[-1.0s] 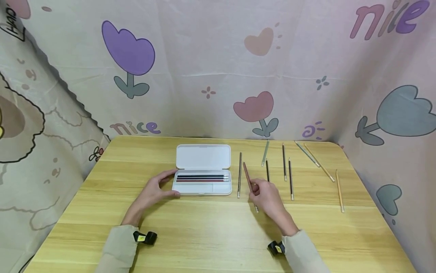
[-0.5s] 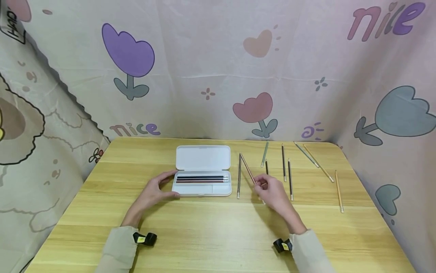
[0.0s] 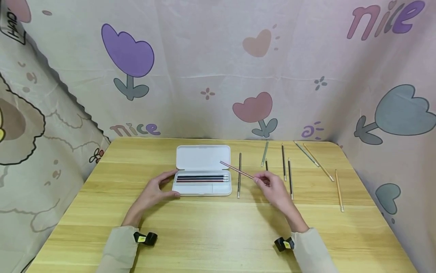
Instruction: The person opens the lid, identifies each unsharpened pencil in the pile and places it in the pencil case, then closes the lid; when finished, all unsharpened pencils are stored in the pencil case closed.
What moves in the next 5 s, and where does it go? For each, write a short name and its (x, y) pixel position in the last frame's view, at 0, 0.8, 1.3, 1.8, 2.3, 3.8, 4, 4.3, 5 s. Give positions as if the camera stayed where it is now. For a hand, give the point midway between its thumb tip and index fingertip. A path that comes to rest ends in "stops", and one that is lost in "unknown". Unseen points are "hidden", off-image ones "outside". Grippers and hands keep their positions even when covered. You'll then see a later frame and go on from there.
red unsharpened pencil: (241, 172) (222, 176) (209, 177) (204, 177) stops
dark blue unsharpened pencil: (239, 176) (239, 176) (239, 176) (239, 176) (239, 176) (246, 173) (249, 167) (249, 162) (231, 174)
right hand: (251, 181) (231, 175) (221, 178) (215, 179) (218, 178) (245, 182) (249, 180) (251, 174) (240, 179)

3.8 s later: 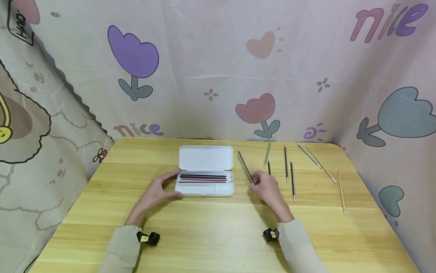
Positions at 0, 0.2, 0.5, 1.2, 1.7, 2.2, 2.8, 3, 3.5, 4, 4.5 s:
dark blue unsharpened pencil: (249, 174) (251, 168) (251, 163) (234, 174) (228, 173) (216, 175) (207, 175) stops
right hand: (248, 183) (252, 180) (253, 174) (243, 180) (240, 174) (230, 176) (222, 177) (219, 177) (220, 176) (233, 154) (229, 153)

